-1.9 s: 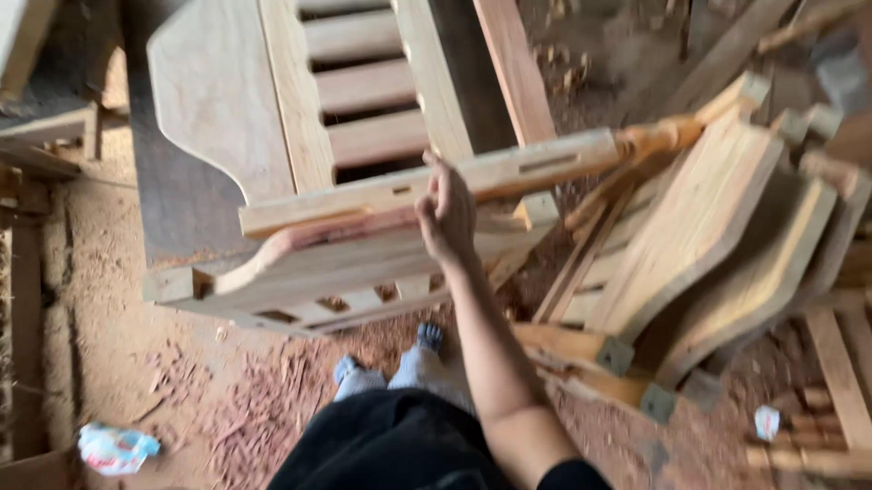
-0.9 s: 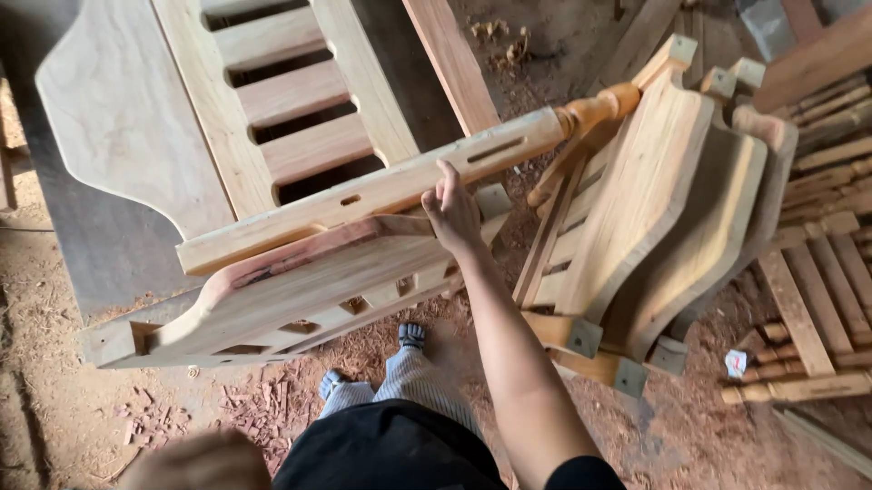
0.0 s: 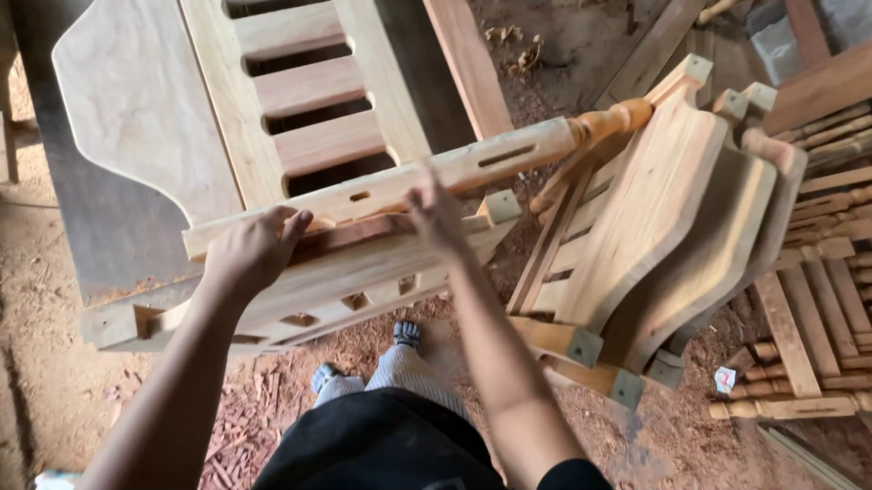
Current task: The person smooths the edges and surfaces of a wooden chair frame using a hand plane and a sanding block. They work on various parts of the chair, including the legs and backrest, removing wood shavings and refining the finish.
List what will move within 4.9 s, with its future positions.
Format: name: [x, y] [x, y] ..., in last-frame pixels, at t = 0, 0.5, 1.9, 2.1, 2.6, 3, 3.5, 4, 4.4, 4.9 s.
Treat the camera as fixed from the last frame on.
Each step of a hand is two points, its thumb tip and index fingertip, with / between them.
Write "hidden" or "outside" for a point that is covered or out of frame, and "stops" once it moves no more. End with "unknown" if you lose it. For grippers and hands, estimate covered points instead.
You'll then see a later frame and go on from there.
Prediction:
small dark sanding block: hidden hidden [391, 238] hidden hidden hidden [495, 352] [492, 330] [484, 318] [520, 268]
left hand: [303, 218]/[287, 217] [309, 224]/[295, 238] [231, 252]/[251, 263] [223, 251]/[248, 261] [215, 254]/[244, 259] [351, 262]/[348, 216] [455, 310]/[464, 303] [437, 293]/[465, 274] [434, 355]/[438, 338] [323, 229]/[318, 211]
right hand: [403, 203]/[410, 156] [353, 212]/[368, 157] [410, 199]/[412, 173] [455, 181]/[449, 165] [427, 200]/[422, 181] [501, 214]/[475, 200] [531, 340]/[506, 326] [531, 311]/[499, 313] [505, 298]/[488, 295] [482, 247]/[519, 220]

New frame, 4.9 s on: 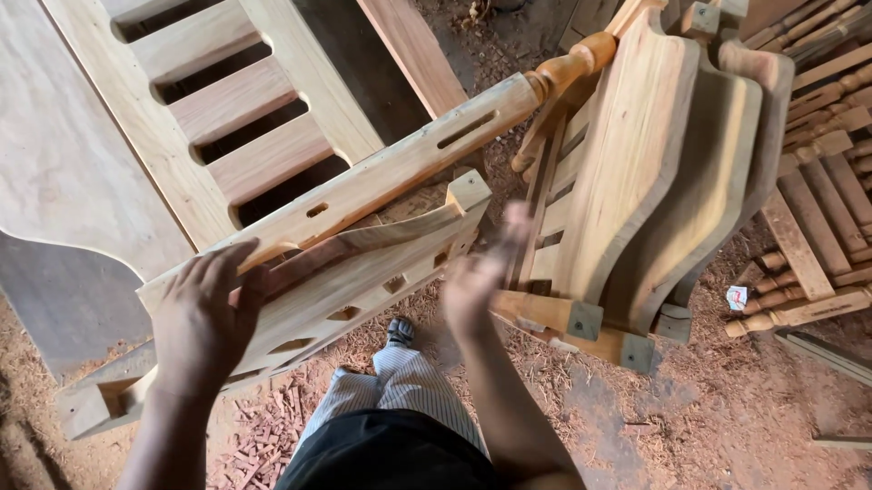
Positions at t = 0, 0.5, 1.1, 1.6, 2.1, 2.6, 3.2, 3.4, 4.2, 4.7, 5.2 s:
wooden chair frame with curved top and slats: [297, 310] [294, 311] [292, 299] [302, 287] [298, 276] [297, 283] [306, 286] [309, 285] [301, 290] [302, 290] [300, 297]
small dark sanding block: [501, 255] [399, 232] [391, 236] [384, 226] [394, 224] [396, 227] [399, 230] [409, 228] [430, 211] [426, 219] [422, 226]
left hand: [270, 276]/[261, 256] [260, 267]/[251, 263] [282, 287]/[253, 257] [280, 286]/[251, 255] [263, 286]/[244, 250] [269, 285]/[249, 246] [281, 288]/[258, 246] [281, 287]/[260, 247] [274, 292]/[254, 252] stops
right hand: [456, 240]/[489, 203] [425, 249]/[403, 209] [395, 242]/[391, 223] [387, 242]/[390, 219] [399, 234]/[399, 213] [443, 226]/[443, 215] [395, 238]/[402, 215] [410, 238]/[414, 212] [417, 228]/[416, 209] [413, 249]/[421, 225] [411, 246]/[420, 224]

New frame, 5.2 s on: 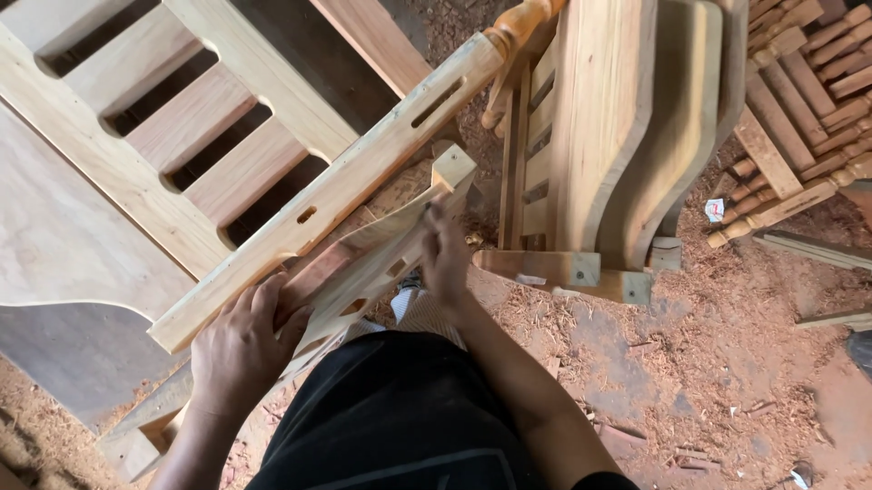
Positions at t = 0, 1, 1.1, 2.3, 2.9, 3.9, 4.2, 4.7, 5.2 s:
wooden chair frame with curved top and slats: [324, 302] [328, 311] [326, 313] [318, 344] [344, 361] [358, 372] [359, 380] [364, 375] [358, 368]
small dark sanding block: [428, 211] [451, 208] [475, 230] [406, 266] [451, 255] [424, 317] [414, 339] [465, 278] [452, 299]
left hand: [309, 309]/[278, 276] [310, 313]/[278, 301] [310, 314]/[277, 304] [336, 360]/[321, 315] [365, 369]/[337, 359] [385, 377]/[350, 381] [388, 373]/[349, 379] [390, 377]/[357, 380] [385, 364]/[347, 370]
right hand: [421, 233]/[425, 209] [449, 225]/[451, 208] [462, 232]/[472, 220] [409, 269]/[386, 249] [436, 272]/[422, 251] [435, 292]/[406, 273] [427, 301]/[389, 279] [427, 310]/[394, 278] [434, 286]/[423, 279]

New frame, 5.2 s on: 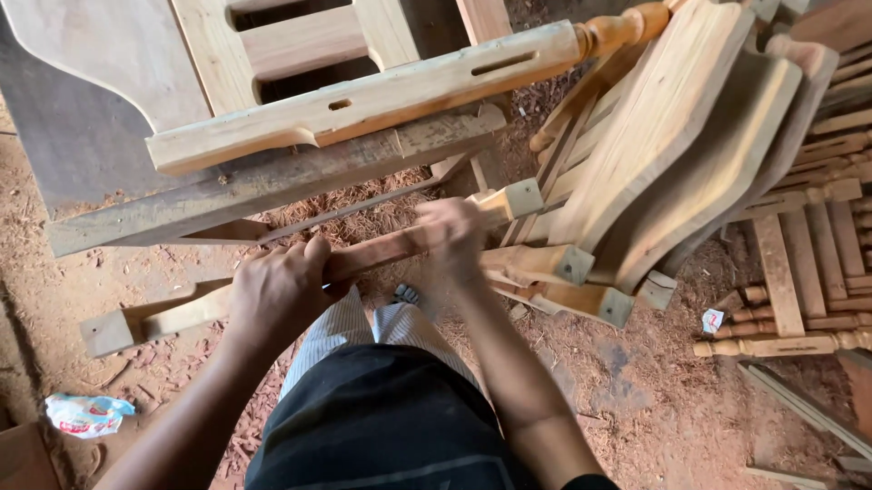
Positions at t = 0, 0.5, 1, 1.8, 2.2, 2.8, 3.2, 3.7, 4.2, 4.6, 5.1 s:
wooden chair frame with curved top and slats: [324, 269] [324, 275] [322, 278] [328, 287] [329, 282] [329, 282] [328, 278] [323, 286] [307, 281] [298, 268] [285, 260]
small dark sanding block: [444, 244] [422, 258] hidden hidden hidden hidden hidden hidden hidden hidden hidden
left hand: [351, 279]/[313, 266] [353, 285]/[314, 273] [349, 286]/[310, 272] [360, 300]/[319, 294] [360, 299]/[319, 293] [357, 300]/[317, 295] [355, 304]/[320, 291] [343, 293]/[307, 287] [301, 288]/[275, 264] [298, 284]/[271, 265] [263, 292]/[247, 247]
right hand: [432, 226]/[423, 224] [416, 269]/[404, 234] [428, 214]/[420, 227] [429, 230]/[419, 232] [427, 224]/[404, 221] [409, 233]/[378, 229] [420, 236]/[394, 221] [449, 224]/[443, 211] [342, 239]/[356, 241] [417, 185]/[409, 207] [552, 252]/[510, 259]

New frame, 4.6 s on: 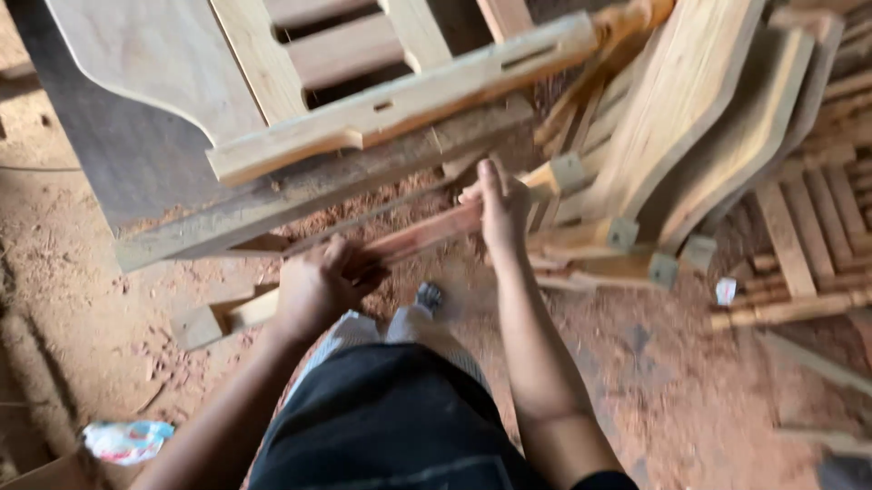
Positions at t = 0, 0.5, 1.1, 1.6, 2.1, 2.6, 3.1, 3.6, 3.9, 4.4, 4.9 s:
wooden chair frame with curved top and slats: [381, 256] [371, 249] [404, 238] [380, 250] [409, 233] [409, 243] [406, 241] [403, 244] stops
small dark sanding block: hidden hidden [517, 326] [525, 306] [551, 231] [484, 230] [509, 225] [482, 248] [479, 260] [521, 225] [482, 271]
left hand: [383, 270]/[357, 256] [353, 281]/[337, 240] [435, 248]/[430, 199] [496, 203]/[525, 172] [453, 225]/[436, 201] [419, 257]/[403, 232] [423, 268]/[412, 235] [425, 271]/[412, 238] [424, 276]/[414, 247] stops
right hand: [482, 167]/[469, 192] [601, 218]/[562, 231] [523, 308]/[516, 308] [535, 288]/[526, 275] [547, 233]/[546, 220] [494, 236]/[496, 210] [509, 239]/[500, 228] [493, 251]/[496, 237] [495, 255]/[489, 237] [513, 249]/[511, 227] [499, 269]/[494, 245]

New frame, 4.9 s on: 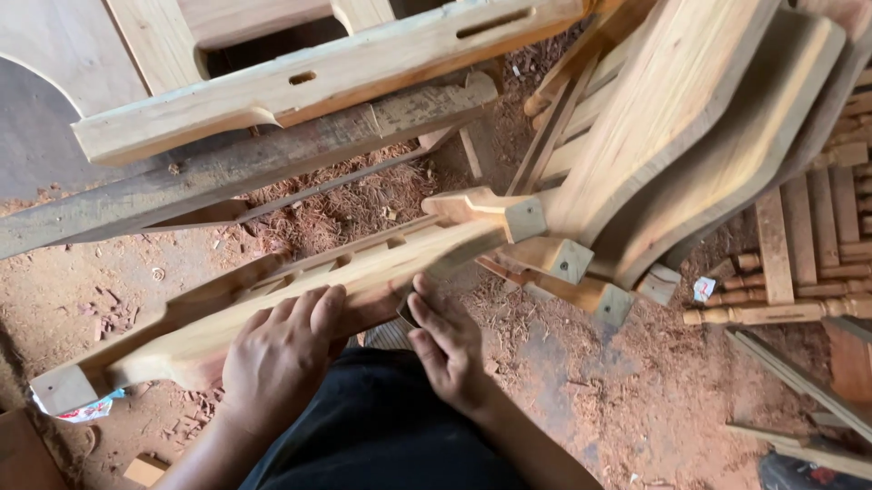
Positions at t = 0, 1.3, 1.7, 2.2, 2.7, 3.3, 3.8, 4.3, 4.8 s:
wooden chair frame with curved top and slats: [311, 286] [304, 291] [288, 292] [274, 287] [278, 282] [257, 290] [252, 291] stops
small dark sanding block: [409, 312] [439, 303] [506, 226] [503, 220] [498, 226] [489, 222] [477, 194] [469, 203] [470, 202]
left hand: [331, 325]/[333, 283] [276, 374]/[274, 344] [270, 367]/[276, 338] [268, 357]/[277, 329] [305, 357]/[269, 327] [305, 332]/[285, 309] [309, 329]/[278, 311] [299, 329]/[279, 317] [289, 337]/[283, 320]
right hand: [430, 310]/[427, 281] [459, 299]/[448, 284] [508, 238]/[503, 225] [506, 231]/[511, 228] [498, 227]/[522, 234] [486, 222]/[484, 224] [467, 191]/[468, 199] [462, 220]/[475, 196] [463, 217]/[477, 193]

